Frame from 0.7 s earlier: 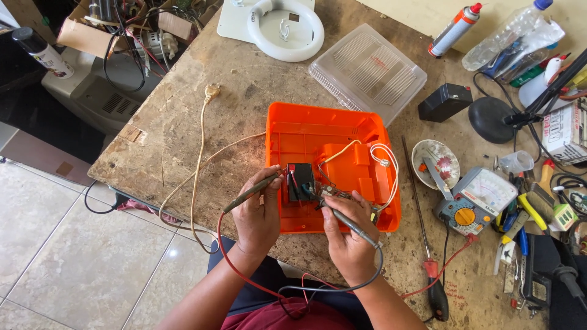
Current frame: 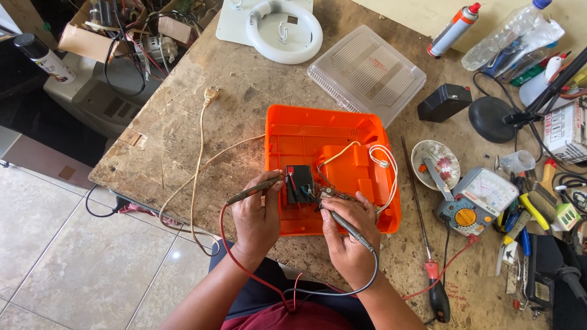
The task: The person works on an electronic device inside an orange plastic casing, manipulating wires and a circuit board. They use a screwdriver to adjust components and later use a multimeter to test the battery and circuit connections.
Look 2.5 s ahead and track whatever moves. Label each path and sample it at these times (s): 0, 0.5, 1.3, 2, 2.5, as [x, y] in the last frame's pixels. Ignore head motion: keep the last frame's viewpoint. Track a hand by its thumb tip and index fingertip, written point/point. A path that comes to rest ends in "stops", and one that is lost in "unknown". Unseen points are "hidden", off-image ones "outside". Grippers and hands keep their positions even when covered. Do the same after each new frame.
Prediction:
multimeter probe with red lead: [253, 191] [244, 192] [241, 187] stops
left hand: [276, 183]/[278, 175] [272, 181]/[274, 176] [268, 175]/[270, 172] stops

